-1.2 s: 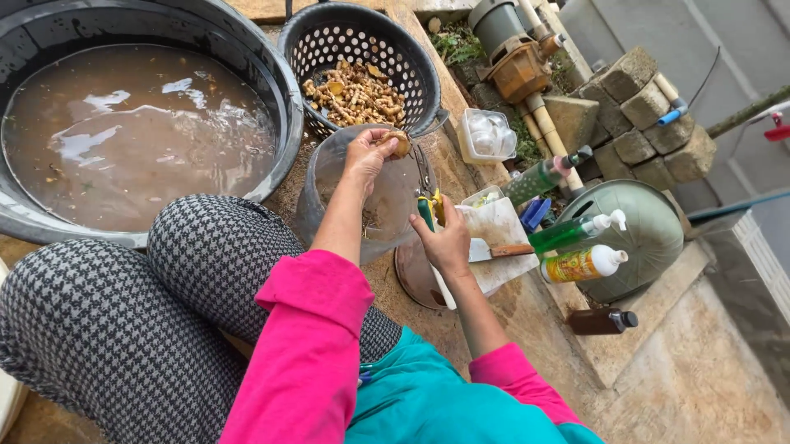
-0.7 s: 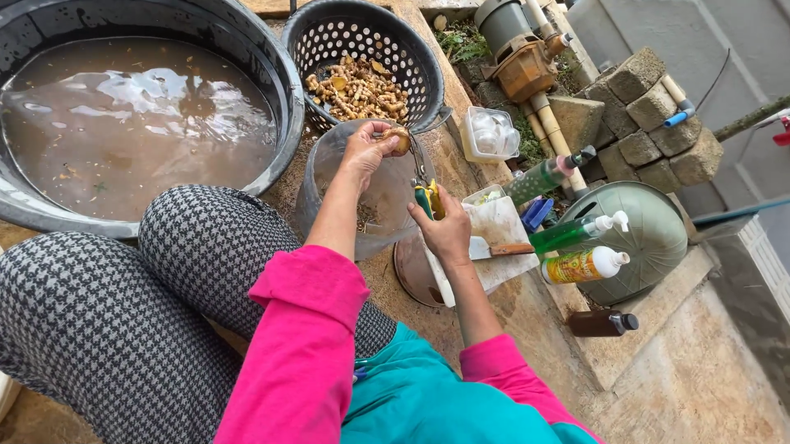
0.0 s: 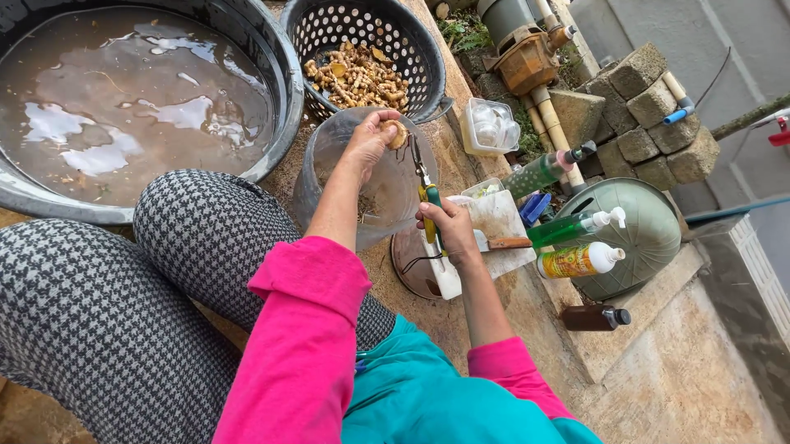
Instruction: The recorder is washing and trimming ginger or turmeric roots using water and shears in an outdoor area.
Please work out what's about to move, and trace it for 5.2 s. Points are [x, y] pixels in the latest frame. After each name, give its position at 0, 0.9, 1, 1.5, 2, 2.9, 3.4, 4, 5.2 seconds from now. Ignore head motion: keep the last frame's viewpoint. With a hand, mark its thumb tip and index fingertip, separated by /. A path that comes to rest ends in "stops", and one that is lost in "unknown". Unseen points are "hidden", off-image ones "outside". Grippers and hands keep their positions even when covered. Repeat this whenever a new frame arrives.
green and yellow pruning shears: [426, 189] [420, 183] [420, 180] [420, 180] [422, 181] [414, 169] [416, 178] [429, 179] [422, 172]
piece of ginger root: [394, 133] [395, 132] [394, 128] [396, 132] [389, 120] [397, 117] [389, 121] [394, 125] [396, 126]
left hand: [397, 127]/[401, 117] [397, 130]/[389, 115] [397, 128]/[393, 115] [401, 129]/[400, 119] [386, 119]/[379, 115] [394, 118]/[387, 116] [388, 117]/[382, 109] [393, 121]/[398, 111] [395, 120]/[397, 112]
right hand: [424, 204]/[419, 207] [414, 195]/[413, 203] [414, 194]/[413, 206] [412, 194]/[415, 187] [412, 201]/[419, 188] [396, 183]/[417, 167] [412, 185]/[406, 193] [422, 203]/[430, 180] [408, 195]/[441, 161]

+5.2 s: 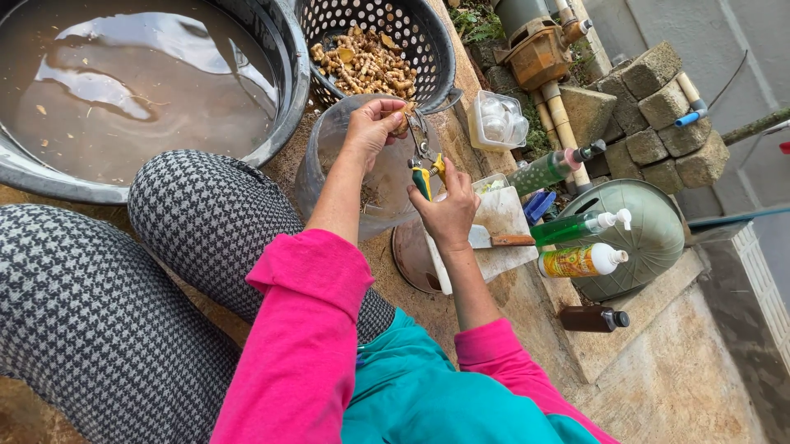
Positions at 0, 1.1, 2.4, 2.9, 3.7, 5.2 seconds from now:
green and yellow pruning shears: [426, 168] [423, 170] [416, 169] [416, 170] [434, 175] [457, 129]
piece of ginger root: [401, 118] [399, 125] [390, 120] [390, 115] [375, 108] [373, 97]
left hand: [401, 112]/[403, 105] [400, 120]/[398, 112] [387, 102]/[394, 108] [389, 95]/[394, 98] [365, 95]/[386, 95] [363, 90]/[389, 88]
right hand: [410, 191]/[445, 158] [412, 192]/[427, 172] [403, 195]/[430, 159] [403, 193]/[422, 168] [424, 199]/[423, 188] [477, 141]/[431, 121]

